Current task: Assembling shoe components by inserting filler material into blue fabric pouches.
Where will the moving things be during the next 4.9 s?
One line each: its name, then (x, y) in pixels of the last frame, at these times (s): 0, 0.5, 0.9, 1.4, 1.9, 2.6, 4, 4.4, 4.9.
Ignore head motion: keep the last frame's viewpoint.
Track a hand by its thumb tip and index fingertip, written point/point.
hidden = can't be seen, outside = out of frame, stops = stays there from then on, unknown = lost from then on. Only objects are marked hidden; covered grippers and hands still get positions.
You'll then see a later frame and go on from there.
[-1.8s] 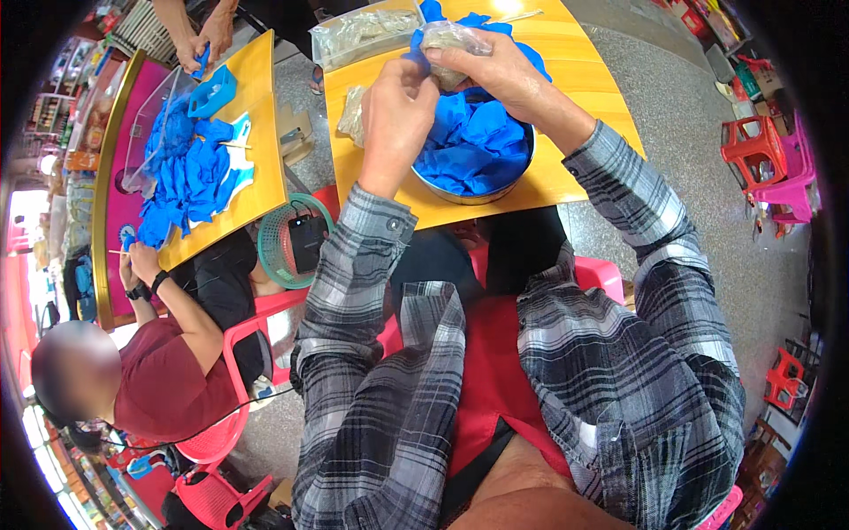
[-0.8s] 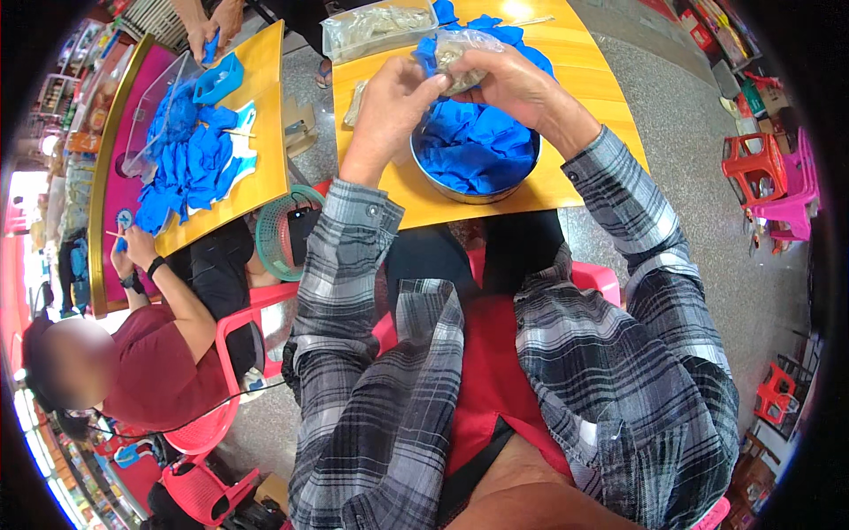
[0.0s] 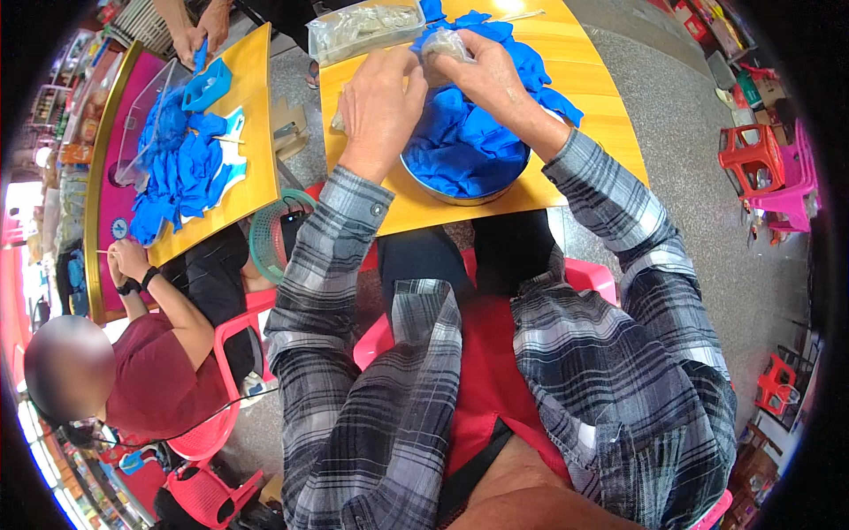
small clear plastic bag of beige filler: (444, 49) (431, 54) (398, 56) (376, 54) (369, 67) (386, 75) (406, 59) (405, 57) (416, 59)
blue fabric pouch: (422, 48) (422, 67) (422, 85) (418, 56) (411, 64) (413, 40) (422, 90) (417, 85) (411, 79)
left hand: (418, 73)/(410, 65) (411, 77)/(406, 60) (410, 81)/(404, 62) (387, 76)/(391, 60) (368, 80)/(377, 63) (408, 85)/(407, 69) (396, 73)/(389, 66) (398, 81)/(393, 78) (405, 82)/(389, 67)
right hand: (435, 61)/(442, 53) (438, 63)/(421, 50) (439, 68)/(418, 53) (411, 76)/(423, 63) (416, 69)/(418, 72) (416, 69)/(423, 63) (418, 70)/(419, 59) (415, 87)/(416, 69) (421, 78)/(431, 63)

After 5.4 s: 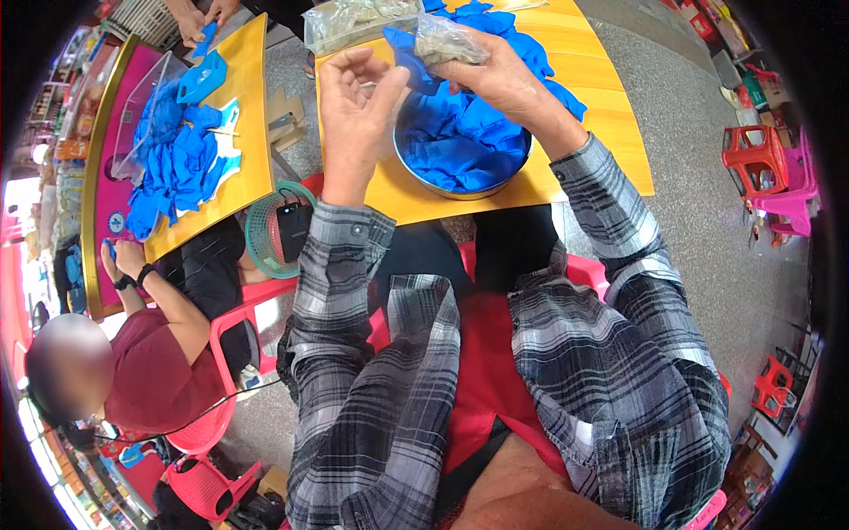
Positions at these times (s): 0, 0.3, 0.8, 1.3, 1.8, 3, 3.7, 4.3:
small clear plastic bag of beige filler: (448, 44) (434, 48) (438, 56) (436, 53) (437, 55) (410, 88) hidden hidden
blue fabric pouch: (410, 60) (395, 69) (398, 76) (394, 58) (398, 55) (389, 65) (389, 60) (415, 56)
left hand: (403, 72)/(380, 53) (417, 84)/(412, 70) (383, 72)/(409, 76) (403, 81)/(385, 76) (408, 79)/(394, 75) (395, 83)/(397, 84) (397, 82)/(400, 80) (425, 91)/(418, 80)
right hand: (434, 72)/(423, 53) (421, 70)/(415, 41) (420, 74)/(421, 54) (419, 72)/(420, 52) (418, 69)/(418, 54) (425, 95)/(422, 84) (420, 91)/(418, 74) (434, 70)/(435, 54)

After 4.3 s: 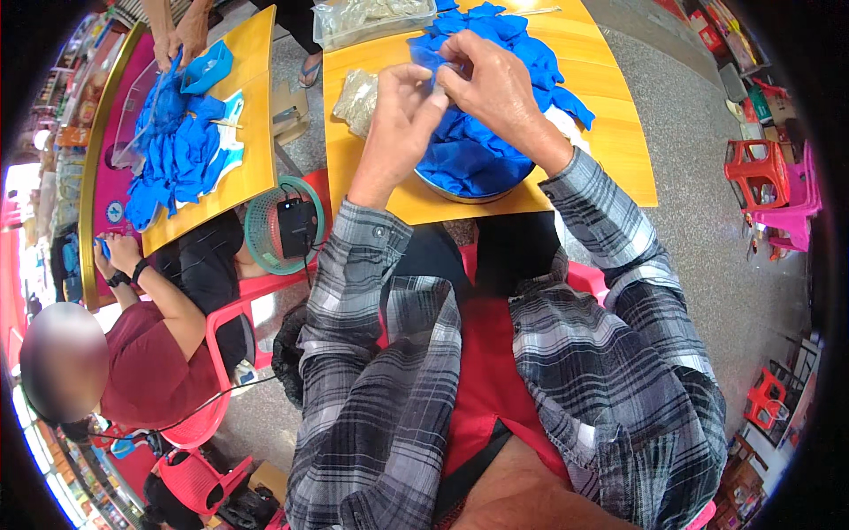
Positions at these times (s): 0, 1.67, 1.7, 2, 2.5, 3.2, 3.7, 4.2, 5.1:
small clear plastic bag of beige filler: hidden (398, 86) (396, 86) (393, 77) (395, 69) (396, 69) (390, 69) (392, 75) (402, 81)
blue fabric pouch: (428, 56) (401, 68) (397, 69) (396, 64) (401, 54) (400, 50) (396, 57) (382, 63) (407, 68)
left hand: (437, 91)/(430, 79) (401, 79)/(393, 63) (400, 76)/(391, 62) (387, 71)/(373, 56) (398, 68)/(381, 47) (392, 66)/(366, 56) (393, 62)/(371, 59) (388, 66)/(368, 61) (395, 76)/(380, 63)
right hand: (446, 70)/(448, 55) (410, 83)/(408, 74) (409, 84)/(409, 75) (411, 78)/(404, 73) (413, 78)/(403, 60) (417, 75)/(411, 60) (407, 84)/(409, 61) (407, 74)/(416, 59) (420, 51)/(418, 62)

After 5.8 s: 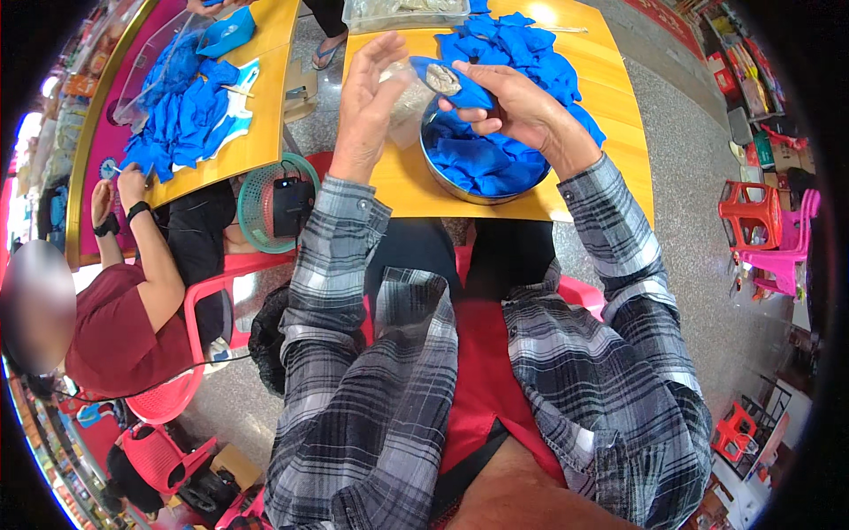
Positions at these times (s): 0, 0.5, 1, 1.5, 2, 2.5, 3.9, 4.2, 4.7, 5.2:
small clear plastic bag of beige filler: (442, 79) (429, 63) (443, 69) (430, 70) (426, 61) (422, 65) hidden hidden hidden hidden
blue fabric pouch: (455, 85) (429, 75) (441, 85) (425, 76) (418, 69) (435, 66) (440, 54) (439, 65) (453, 77) (445, 84)
left hand: (399, 64)/(389, 47) (409, 62)/(408, 58) (423, 58)/(417, 53) (413, 53)/(406, 47) (394, 49)/(391, 45) (412, 67)/(405, 60) (406, 66)/(408, 57) (402, 77)/(406, 66) (442, 78)/(449, 66) (433, 82)/(441, 67)
right hand: (459, 63)/(438, 85) (444, 71)/(437, 62) (452, 77)/(429, 77) (445, 74)/(430, 74) (433, 76)/(420, 62) (440, 82)/(432, 47) (485, 40)/(470, 33) (477, 46)/(467, 45) (460, 54)/(452, 52) (454, 63)/(445, 54)

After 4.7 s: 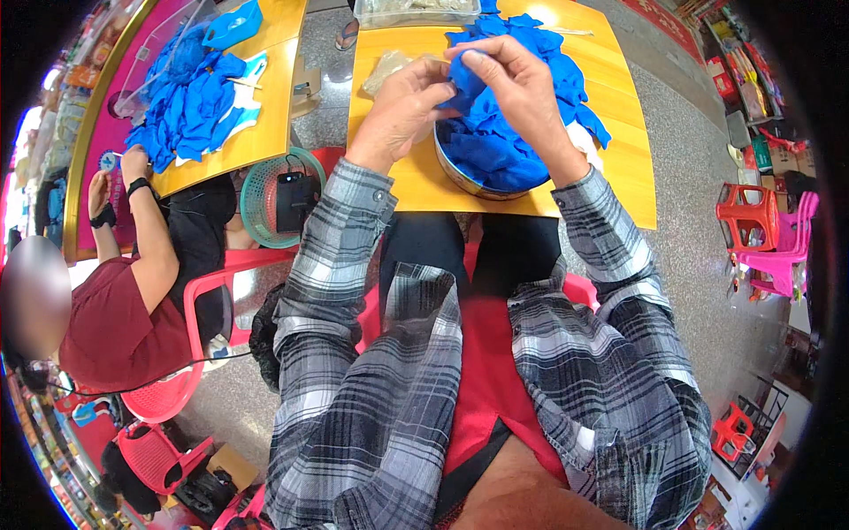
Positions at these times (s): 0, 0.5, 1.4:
left hand: (452, 80)/(458, 67) (443, 84)/(451, 68) (418, 67)/(420, 66)

